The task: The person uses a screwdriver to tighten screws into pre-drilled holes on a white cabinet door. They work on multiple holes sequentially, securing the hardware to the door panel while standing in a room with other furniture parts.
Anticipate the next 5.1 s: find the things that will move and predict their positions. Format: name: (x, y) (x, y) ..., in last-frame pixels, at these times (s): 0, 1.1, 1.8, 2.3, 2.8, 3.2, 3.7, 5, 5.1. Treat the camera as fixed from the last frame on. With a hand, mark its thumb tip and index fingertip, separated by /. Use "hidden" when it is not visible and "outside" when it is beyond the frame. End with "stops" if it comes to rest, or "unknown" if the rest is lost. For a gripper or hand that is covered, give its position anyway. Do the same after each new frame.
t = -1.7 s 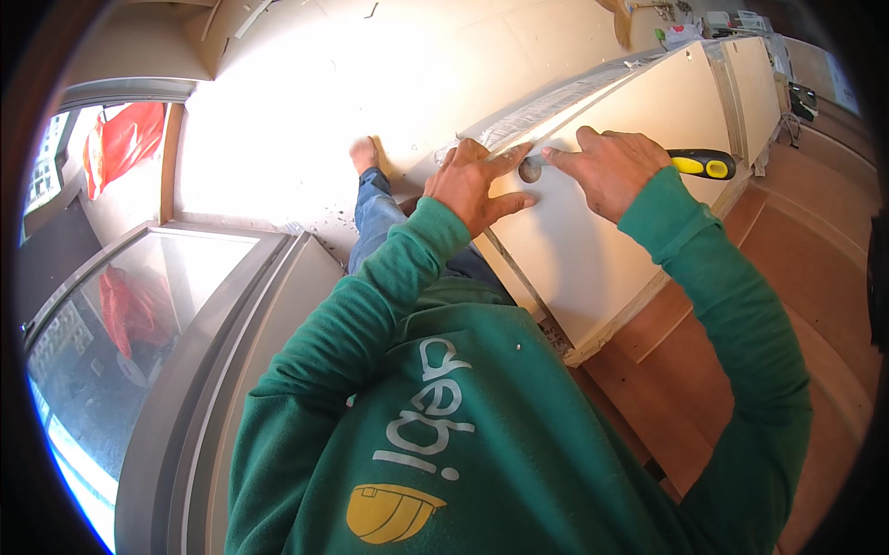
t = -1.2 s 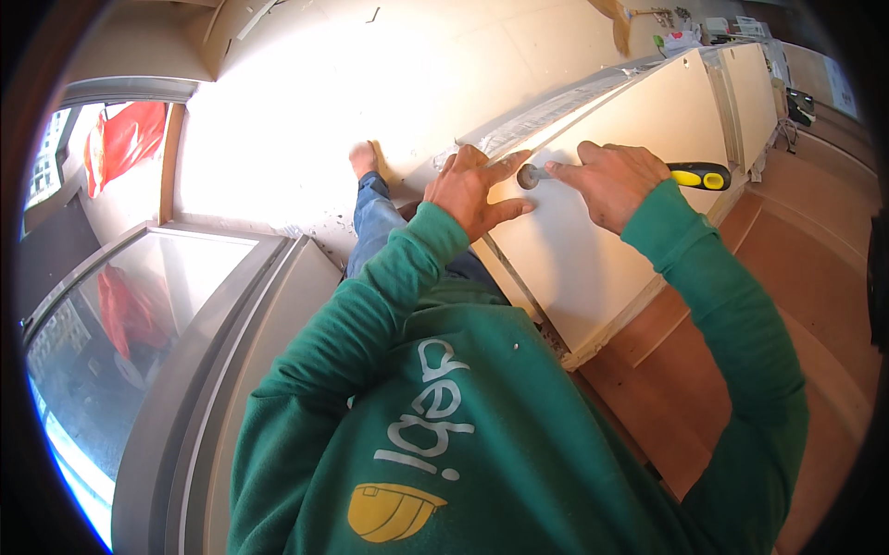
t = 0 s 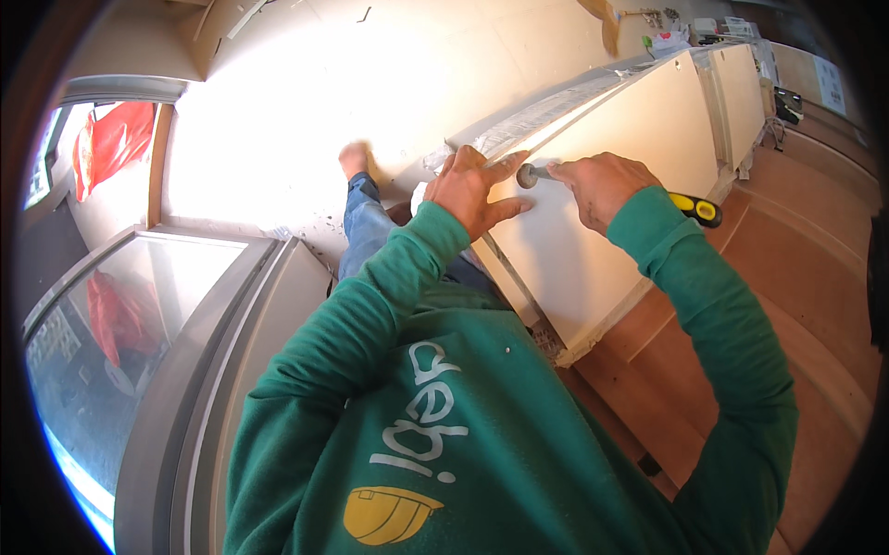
chisel with black and yellow handle: (670, 203) (648, 264) (636, 274) (629, 301) (630, 253) (627, 248) (597, 286) (493, 207) (492, 205)
left hand: (526, 209)/(524, 158) (515, 209)/(517, 156) (513, 214)/(516, 158) (498, 220)/(514, 170) (494, 220)/(507, 171) (488, 215)/(511, 164) (490, 208)/(507, 154) (496, 164)/(485, 159) (497, 162)/(486, 156)
right hand: (587, 189)/(571, 180) (568, 217)/(557, 200) (562, 227)/(554, 207) (553, 239)/(544, 220) (558, 223)/(554, 196) (557, 211)/(553, 186) (539, 228)/(535, 219) (490, 220)/(489, 203) (489, 218)/(485, 201)

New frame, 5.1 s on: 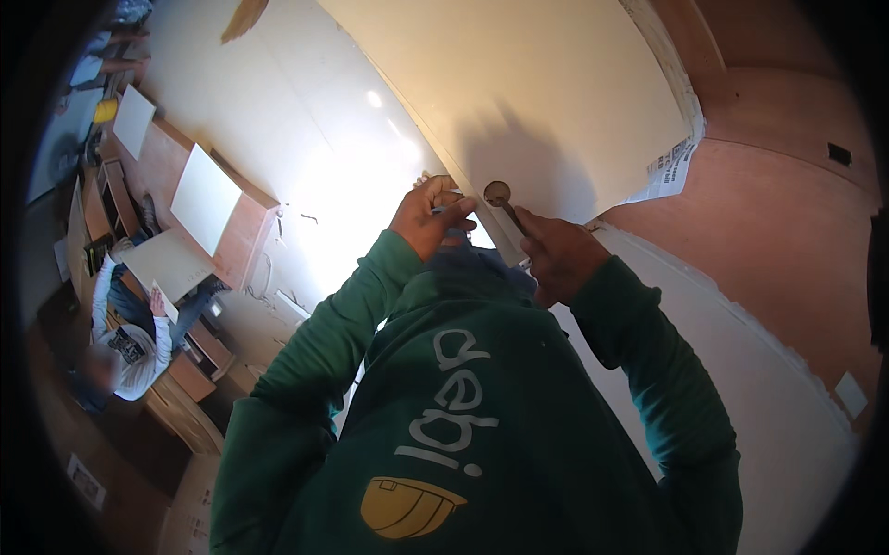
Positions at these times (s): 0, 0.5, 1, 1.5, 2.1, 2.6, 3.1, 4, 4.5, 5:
chisel with black and yellow handle: (520, 222) (548, 313) (550, 320) (549, 329) (559, 348) stops
left hand: (477, 206)/(469, 196) (487, 207)/(471, 194) (485, 216)/(472, 192) (486, 220)/(472, 190) (492, 222)/(471, 186) stops
right hand: (531, 238)/(514, 220) (517, 229)/(498, 228) (522, 234)/(505, 238) (520, 239)/(505, 242) (513, 240)/(513, 229) stops

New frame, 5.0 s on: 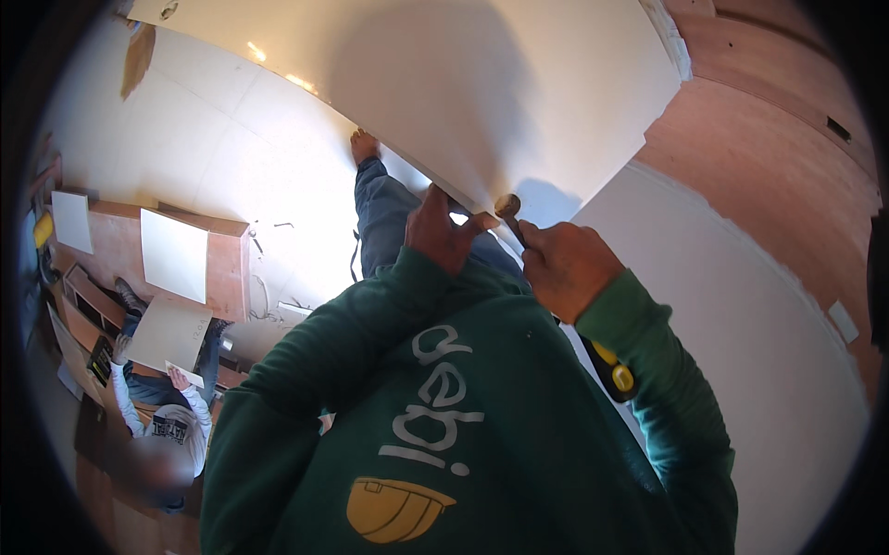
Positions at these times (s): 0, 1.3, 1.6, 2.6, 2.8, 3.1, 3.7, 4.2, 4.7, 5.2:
chisel with black and yellow handle: (590, 343) (583, 339) (580, 340) (576, 349) (572, 347) (574, 355) (566, 354) (563, 354) (632, 356) (592, 369)
left hand: (498, 221)/(464, 186) (497, 227)/(463, 188) (498, 223)/(464, 186) (492, 224)/(466, 197) (490, 223)/(465, 194) (490, 225)/(463, 196) (487, 223)/(465, 194) (486, 224)/(461, 193) (449, 262)/(439, 235) (459, 198)/(492, 186)
right hand: (530, 248)/(522, 230) (530, 250)/(529, 243) (527, 251)/(521, 235) (527, 259)/(524, 242) (529, 254)/(524, 230) (528, 256)/(521, 235) (521, 260)/(521, 248) (524, 252)/(517, 232) (629, 268)/(621, 233) (598, 311)/(592, 278)

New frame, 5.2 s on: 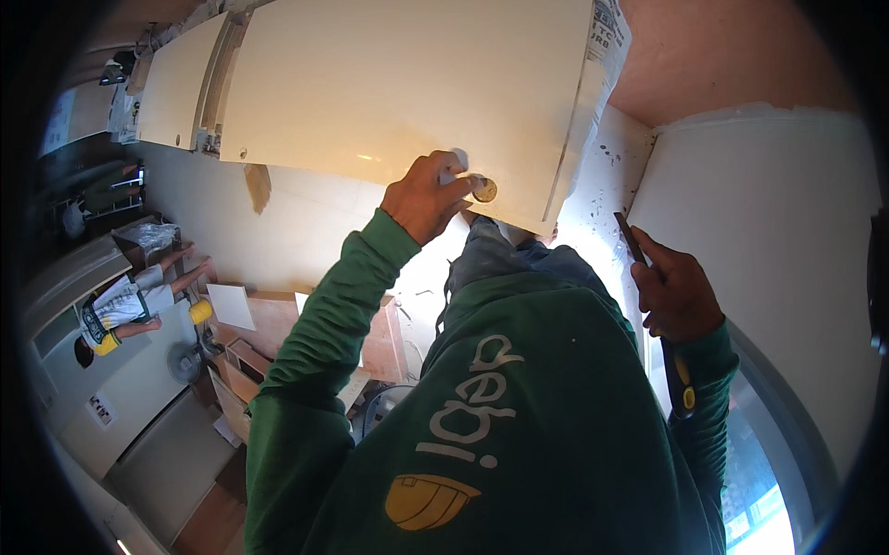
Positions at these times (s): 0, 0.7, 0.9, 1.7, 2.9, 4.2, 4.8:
chisel with black and yellow handle: (670, 347) (600, 350) (533, 348) (460, 312) (451, 257) (257, 179) (261, 157)
left hand: (467, 205)/(481, 183) (476, 166)/(478, 143) (448, 193)/(466, 139) (446, 202)/(476, 145) (346, 233)/(344, 219) (253, 154)/(281, 159) (259, 153)/(277, 158)
right hand: (643, 265)/(637, 235) (590, 264)/(594, 226) (523, 251)/(523, 220) (474, 233)/(476, 219) (440, 242)/(439, 220) (261, 184)/(254, 154) (265, 172)/(263, 153)

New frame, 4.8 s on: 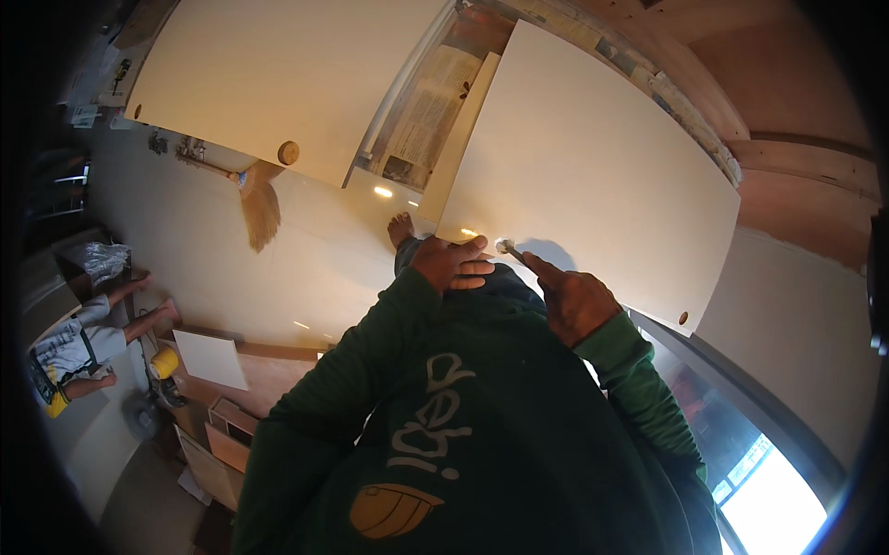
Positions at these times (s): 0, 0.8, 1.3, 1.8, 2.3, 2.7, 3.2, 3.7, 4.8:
chisel with black and yellow handle: (525, 259) (624, 333) (633, 326) (641, 312) (637, 277) (655, 255) (635, 220) (647, 211) (635, 177)
left hand: (482, 239)/(480, 242) (492, 245)/(490, 246) (490, 245)/(488, 247) (506, 246)/(505, 254) (507, 248)/(508, 253) (497, 232)/(503, 245) stops
right hand: (547, 288)/(528, 255) (555, 291)/(539, 259) (556, 290)/(534, 259) (566, 280)/(548, 254) (566, 270)/(542, 250) (565, 248)/(552, 234) (562, 239)/(542, 229) (567, 228)/(547, 215) (565, 213)/(552, 202)

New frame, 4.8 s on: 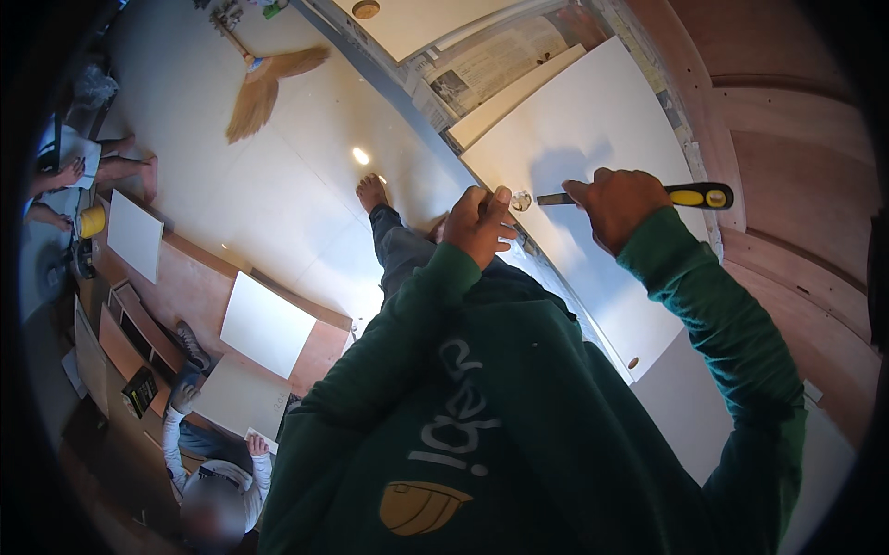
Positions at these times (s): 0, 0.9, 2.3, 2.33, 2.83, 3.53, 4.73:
chisel with black and yellow handle: (664, 196) (626, 149) (649, 202) (648, 203) (618, 154) (592, 251) (404, 276)
left hand: (505, 190)/(502, 208) (511, 194)/(493, 203) (498, 176)/(478, 186) (499, 176)/(480, 189) (503, 184)/(487, 197) (467, 164)/(444, 164) (487, 168)/(443, 198)
right hand: (588, 201)/(576, 188) (564, 184)/(570, 185) (572, 201)/(577, 199) (572, 203)/(577, 200) (543, 192)/(546, 194) (598, 261)/(589, 252) (482, 223)/(469, 222)

